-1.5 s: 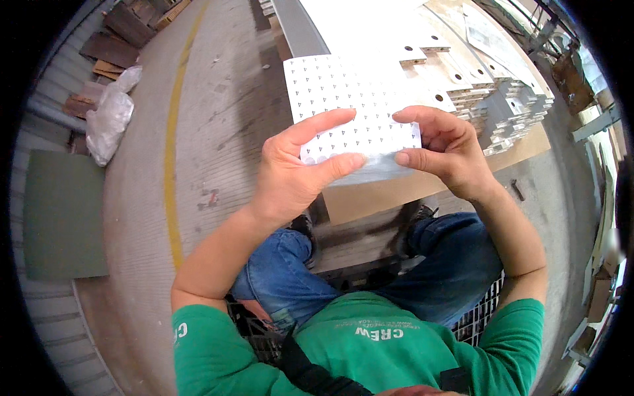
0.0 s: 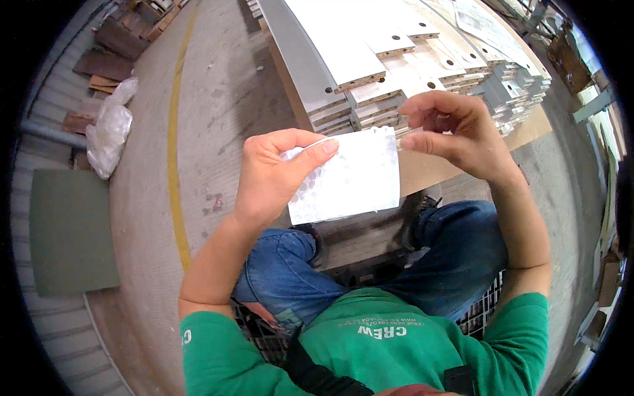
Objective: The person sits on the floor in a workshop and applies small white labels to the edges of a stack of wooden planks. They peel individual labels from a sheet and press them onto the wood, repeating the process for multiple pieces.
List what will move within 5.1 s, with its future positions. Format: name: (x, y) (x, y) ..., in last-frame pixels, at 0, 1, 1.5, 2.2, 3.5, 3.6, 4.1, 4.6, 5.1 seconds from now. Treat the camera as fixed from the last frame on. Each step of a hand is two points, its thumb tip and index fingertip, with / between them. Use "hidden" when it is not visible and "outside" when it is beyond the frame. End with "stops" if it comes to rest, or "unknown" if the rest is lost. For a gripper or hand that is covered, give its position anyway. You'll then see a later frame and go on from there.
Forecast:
white sheet of small labels: (347, 175) (366, 191) (365, 190) (364, 191) (373, 179) (376, 173) (377, 168) (378, 155) (384, 160)
left hand: (331, 150)/(333, 148) (360, 167)/(357, 166) (363, 174)/(361, 171) (361, 176)/(360, 172) (366, 173)/(364, 162) (368, 166)/(367, 155) (370, 162)/(371, 151) (372, 163)/(373, 152) (385, 164)/(386, 144)
right hand: (408, 138)/(409, 128) (486, 114)/(483, 112) (472, 108)/(470, 106) (472, 111)/(475, 108) (471, 107)/(474, 102) (474, 108)/(476, 101) (458, 122)/(455, 119) (478, 108)/(473, 104) (429, 166)/(422, 129)

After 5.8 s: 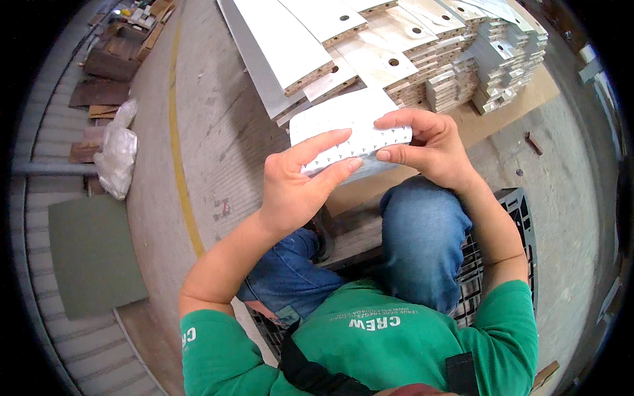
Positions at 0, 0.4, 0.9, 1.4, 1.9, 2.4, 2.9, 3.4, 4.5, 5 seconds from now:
white sheet of small labels: (350, 134) (359, 178) (369, 177) (373, 177) (370, 179) (361, 192) (383, 175) (388, 164) (366, 187) (367, 188)
left hand: (354, 166)/(349, 136) (350, 161)/(349, 152) (331, 155)/(337, 143) (341, 155)/(348, 144) (348, 156)/(351, 132) (343, 160)/(346, 140) (338, 152)/(349, 143) (339, 156)/(349, 135) (342, 178)/(344, 159) (343, 178)/(346, 159)
right hand: (384, 156)/(377, 126) (389, 154)/(384, 143) (413, 136)/(405, 137) (412, 146)/(408, 137) (371, 149)/(359, 128) (350, 161)/(343, 149) (354, 177)/(356, 163) (359, 173)/(357, 158) (463, 83)/(466, 77) (468, 83)/(471, 82)

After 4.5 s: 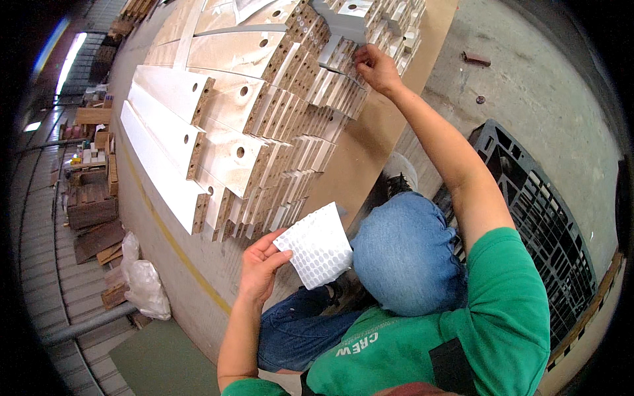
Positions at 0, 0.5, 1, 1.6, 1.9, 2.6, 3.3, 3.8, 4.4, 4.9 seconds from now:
white sheet of small labels: (317, 246) (317, 246) (315, 245) (315, 244) (316, 245) (315, 246) (286, 267) (285, 267) (271, 257) (274, 250)
left hand: (289, 254)/(286, 232) (289, 254)/(286, 232) (289, 252)/(286, 231) (289, 251)/(287, 230) (289, 252)/(286, 231) (285, 243)/(281, 221) (267, 258)/(259, 230) (260, 261)/(245, 228) (261, 253)/(234, 224) (263, 254)/(238, 222)
right hand: (358, 65)/(357, 57) (363, 62)/(365, 57) (371, 69)/(371, 62) (365, 67)/(369, 58) (375, 65)/(380, 59) (355, 101)/(352, 97) (262, 257)/(252, 251) (257, 254)/(250, 251) (266, 255)/(255, 252) (260, 235)/(260, 232)

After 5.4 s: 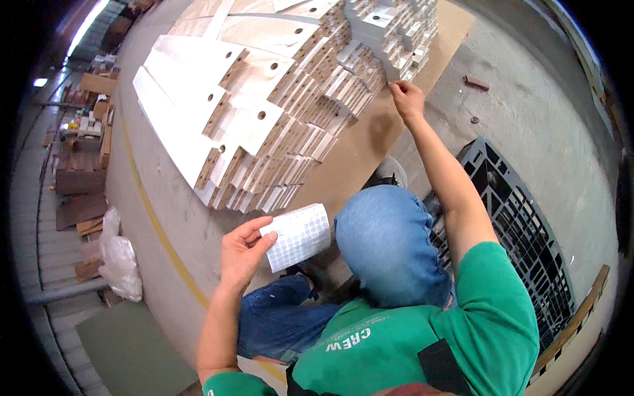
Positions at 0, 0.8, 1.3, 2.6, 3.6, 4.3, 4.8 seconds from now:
white sheet of small labels: (297, 237) (306, 223) (306, 225) (267, 233) (273, 237) (274, 228) (284, 226)
left hand: (274, 236)/(270, 219) (288, 231)/(287, 215) (289, 231)/(285, 214) (254, 221)/(249, 197) (255, 223)/(259, 197) (251, 229)/(255, 209) (263, 224)/(266, 210)
right hand: (391, 85)/(392, 85) (374, 78)/(376, 76) (378, 89)/(379, 75) (259, 213)/(251, 209) (271, 216)/(264, 212) (379, 91)/(372, 94) (374, 85)/(374, 87)

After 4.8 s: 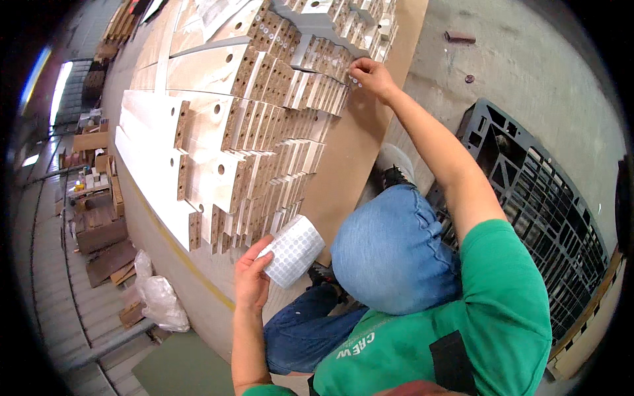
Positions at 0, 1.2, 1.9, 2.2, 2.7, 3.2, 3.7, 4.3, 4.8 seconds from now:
white sheet of small labels: (292, 250) (299, 245) (302, 244) stops
left hand: (270, 255)/(271, 239) (279, 250)/(280, 235) (283, 251)/(283, 235) (282, 251)/(282, 235) (283, 251)/(285, 236) (285, 252)/(286, 237) stops
right hand: (350, 71)/(351, 72) (354, 64)/(352, 61) (357, 67)/(358, 58) (358, 68)/(359, 58) (358, 71)/(359, 60) (362, 68)/(362, 62) stops

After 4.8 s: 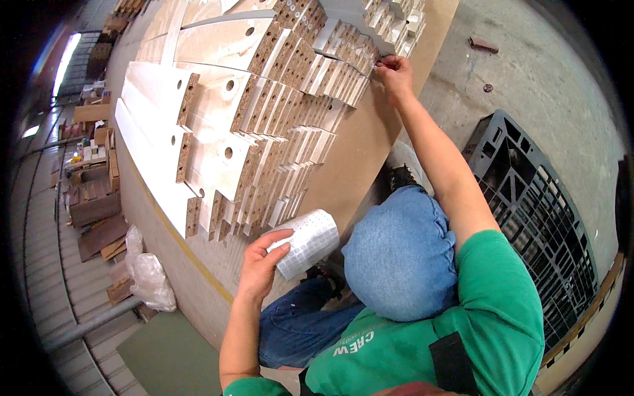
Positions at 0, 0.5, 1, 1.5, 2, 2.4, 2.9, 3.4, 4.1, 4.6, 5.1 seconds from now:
white sheet of small labels: (306, 244) (306, 241) (306, 243) (306, 245) (300, 250) (291, 248) (275, 254) (271, 262) (272, 260) (297, 268) (304, 250)
left hand: (288, 247)/(291, 233) (289, 247)/(291, 233) (289, 248)/(291, 234) (290, 249)/(292, 234) (285, 255)/(288, 241) (285, 260)/(279, 244) (273, 255)/(266, 238) (267, 256)/(260, 240) (268, 253)/(258, 235) (292, 269)/(289, 254) (302, 256)/(301, 242)
right hand: (377, 67)/(384, 60) (377, 68)/(383, 60) (378, 68)/(384, 62) (378, 77)/(377, 68) (378, 68)/(375, 61) (384, 65)/(386, 54) (310, 215)/(301, 209) (289, 231)/(279, 229) (295, 224)/(273, 223) (387, 74)/(389, 74) (381, 71)/(380, 67)

